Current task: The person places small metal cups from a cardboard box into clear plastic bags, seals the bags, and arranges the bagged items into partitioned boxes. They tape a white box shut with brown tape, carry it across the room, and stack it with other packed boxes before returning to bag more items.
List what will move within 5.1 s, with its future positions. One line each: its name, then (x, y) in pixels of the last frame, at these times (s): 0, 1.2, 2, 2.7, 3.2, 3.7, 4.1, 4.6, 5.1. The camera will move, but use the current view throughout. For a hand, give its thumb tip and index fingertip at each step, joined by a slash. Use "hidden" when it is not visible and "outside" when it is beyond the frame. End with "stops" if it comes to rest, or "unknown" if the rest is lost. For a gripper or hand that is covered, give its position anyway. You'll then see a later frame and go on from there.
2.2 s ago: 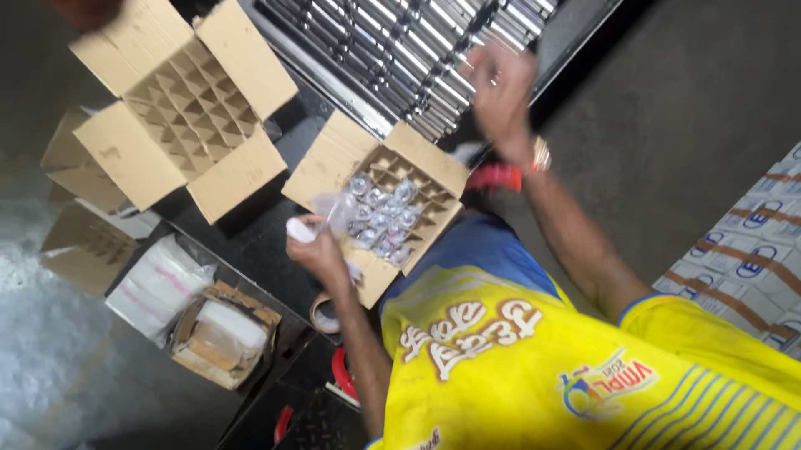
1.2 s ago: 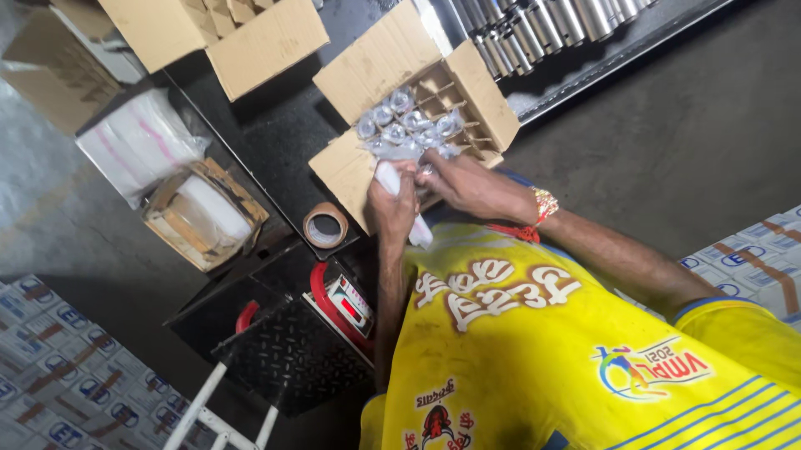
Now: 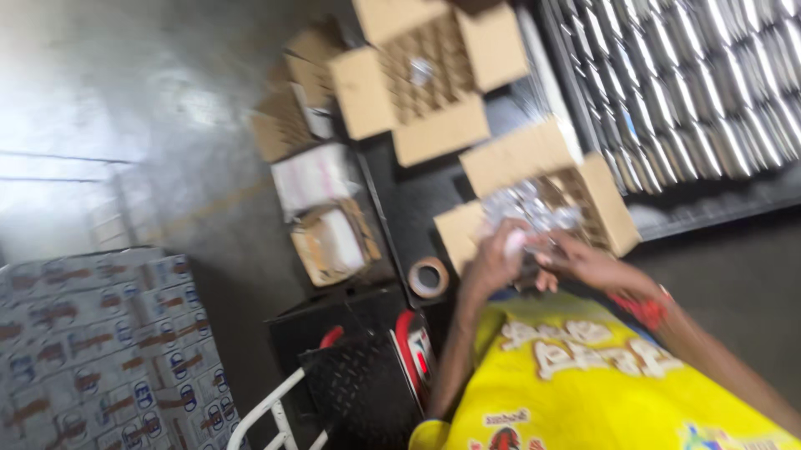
stack of clear plastic bags: (514, 245) (506, 278) (514, 256) (502, 254) (490, 251) (484, 241) (499, 253) (510, 246) (550, 246)
small metal cup: (536, 254) (549, 190) (551, 195) stops
clear plastic bag: (533, 250) (549, 190) (551, 194) stops
small metal cup: hidden hidden hidden hidden hidden hidden (533, 247) (525, 246) (569, 265)
clear plastic bag: hidden hidden (527, 221) (534, 246) (527, 235) (520, 230) (515, 243) (518, 238) (569, 268)
left hand: (521, 242)/(525, 228) (482, 240)/(497, 240) (522, 232)/(527, 222) (521, 241)/(508, 231) (518, 238)/(509, 233) (502, 224)/(498, 222) (515, 233)/(511, 231) (520, 245)/(520, 236) (574, 261)/(580, 258)
right hand: (542, 260)/(528, 246) (555, 218)/(545, 196) (532, 212)/(529, 209) (549, 233)/(547, 222) (546, 272)/(564, 254) (766, 30)/(762, 36) (551, 254)/(535, 238) (514, 258)/(528, 249) (563, 233)/(548, 239)

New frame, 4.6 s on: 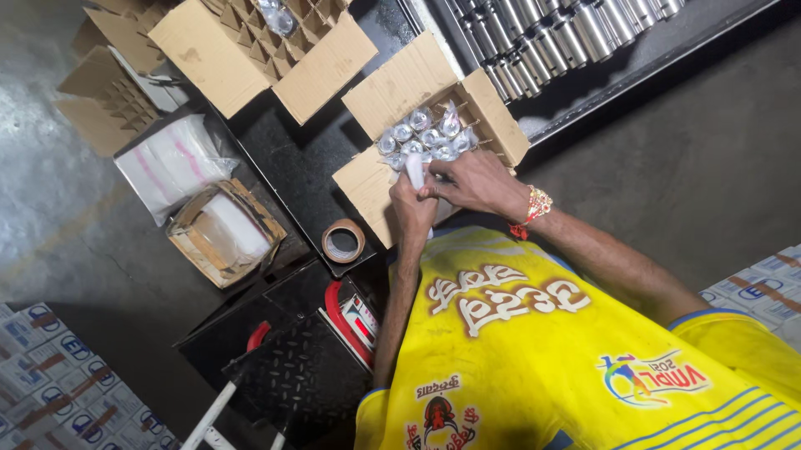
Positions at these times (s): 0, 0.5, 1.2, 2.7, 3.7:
stack of clear plastic bags: (418, 184) (457, 172) (406, 130) (408, 194) (324, 248)
small metal cup: (433, 179) (478, 187) (431, 111) hidden (439, 108)
clear plastic bag: (424, 172) (478, 191) (431, 111) hidden (439, 108)
clear plastic bag: hidden hidden hidden (348, 234) (257, 263)
left hand: (428, 180)/(425, 171) (482, 181)/(487, 176) (421, 113)/(410, 108) (405, 153)/(405, 154) (289, 233)/(294, 227)
right hand: (425, 194)/(436, 181) (465, 158)/(453, 167) (444, 117)/(438, 98) (441, 191)/(438, 185) (471, 146)/(475, 147)

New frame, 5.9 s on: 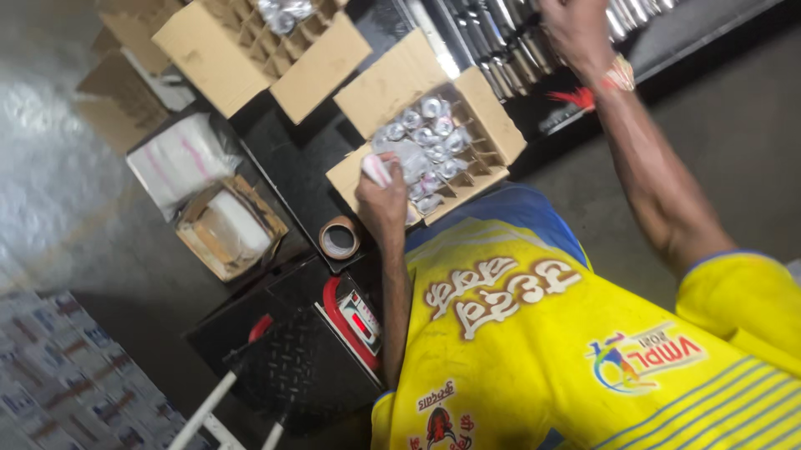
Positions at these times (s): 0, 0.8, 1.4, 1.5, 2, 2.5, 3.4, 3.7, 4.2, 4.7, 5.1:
stack of clear plastic bags: (386, 184) (423, 210) (410, 209) (402, 208) (391, 197) (364, 166) (391, 201) (413, 214) (377, 214) (379, 222) (395, 219)
small metal cup: hidden (454, 201) (461, 109) (454, 108) stops
clear plastic bag: (409, 160) (455, 207) (460, 109) (453, 108) stops
small metal cup: hidden hidden hidden hidden hidden hidden (433, 190) (435, 197) (428, 104) (427, 103) (441, 102)
clear plastic bag: hidden hidden hidden hidden (425, 173) (406, 156) (421, 200) (438, 197) (428, 104) (427, 103) (441, 102)
left hand: (396, 165)/(391, 162) (444, 196)/(444, 192) (412, 191)/(413, 179) (422, 190)/(409, 182) (405, 187)/(401, 180) (383, 174)/(378, 167) (410, 178)/(407, 174) (439, 199)/(440, 199) (373, 184)/(374, 183) (375, 194)/(373, 193) (387, 197)/(393, 190)
right hand: outside/(544, 19) (453, 177)/(445, 177) (472, 130)/(458, 116) (449, 141)/(446, 125) (440, 162)/(441, 145) (462, 139)/(466, 125) (444, 198)/(435, 184) (447, 173)/(439, 163) (449, 103)/(434, 100) (451, 105)/(444, 87) (404, 99)/(417, 40)

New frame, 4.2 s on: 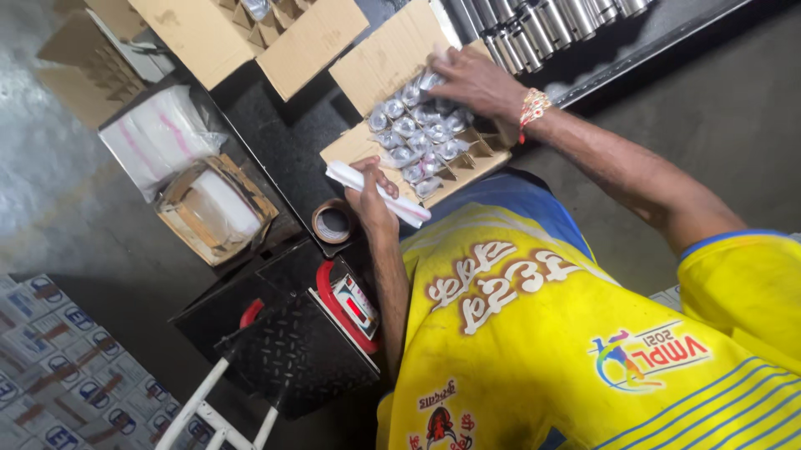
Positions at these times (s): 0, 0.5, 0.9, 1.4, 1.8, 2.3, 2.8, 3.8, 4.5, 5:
stack of clear plastic bags: (378, 194) (379, 202) (396, 199) (404, 187) (371, 183) (395, 176) (365, 155) (423, 191) (388, 198) (397, 178)
small metal cup: hidden hidden hidden hidden hidden hidden hidden (442, 168) (459, 143) hidden
clear plastic bag: hidden hidden hidden (410, 140) (429, 125) (409, 152) (400, 153) (435, 161) (459, 143) hidden
left hand: (374, 163)/(375, 162) (375, 174)/(373, 172) (389, 177)/(394, 169) (423, 172)/(415, 165) (376, 162)/(371, 155) (395, 157)/(377, 147) (381, 147)/(377, 144) (443, 176)/(435, 165) (386, 168)/(387, 166) (423, 172)/(400, 161)
right hand: (452, 79)/(437, 76) (453, 81)/(446, 62) (406, 74)/(421, 11) (428, 149)/(417, 140) (454, 136)/(452, 125) (440, 166)/(438, 151) unknown

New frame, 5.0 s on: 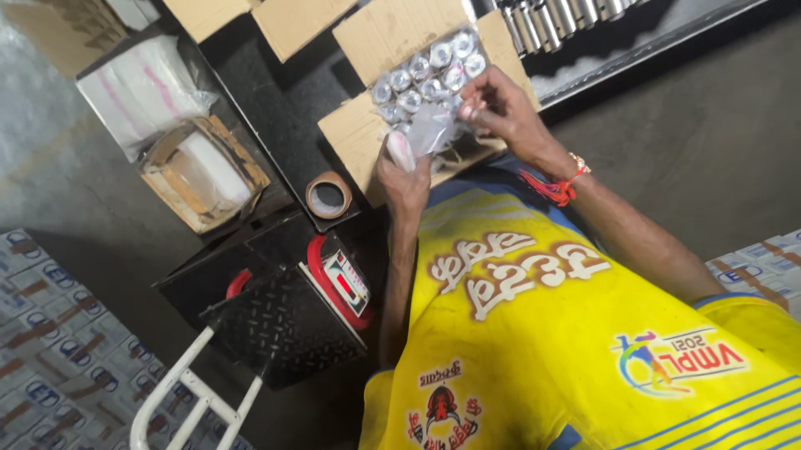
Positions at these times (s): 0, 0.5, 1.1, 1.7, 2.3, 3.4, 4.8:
stack of clear plastic bags: (402, 153) (408, 176) (352, 146) (390, 159) (423, 166) (415, 158) (388, 130)
small metal cup: hidden hidden outside (435, 153) (464, 177) hidden (484, 90)
clear plastic bag: (433, 127) (447, 88) (373, 129) (403, 118) (467, 186) hidden (484, 90)
left hand: (430, 147)/(406, 135) (420, 142)/(425, 143) (370, 139)/(364, 131) (408, 133)/(403, 132) (443, 168)/(446, 163) (433, 147)/(420, 132) (405, 124)/(395, 123)
right hand: (459, 117)/(465, 107) (451, 143)/(457, 134) outside (453, 156)/(443, 140) (473, 159)/(463, 155) (451, 110)/(454, 107) outside

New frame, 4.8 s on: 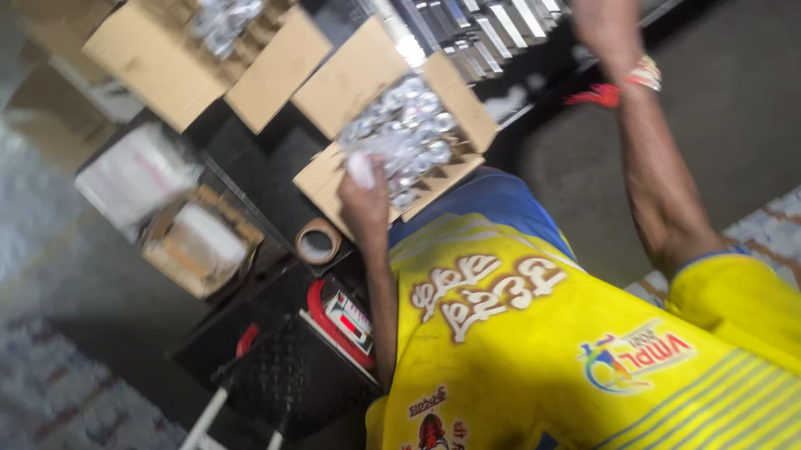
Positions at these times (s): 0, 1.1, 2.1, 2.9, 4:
stack of clear plastic bags: (363, 172) (424, 141) (418, 149) (422, 130) (390, 191)
small metal cup: hidden (479, 175) (507, 157) (487, 128) hidden
clear plastic bag: (393, 153) (475, 185) (501, 163) (478, 133) hidden
left hand: (378, 165)/(368, 164) (449, 151)/(443, 140) (451, 138)/(436, 109) (439, 122)/(431, 106) (415, 180)/(411, 170)
right hand: outside/(547, 2) (479, 171)/(469, 170) (508, 150)/(505, 151) (477, 125)/(486, 116) (418, 161)/(417, 155)

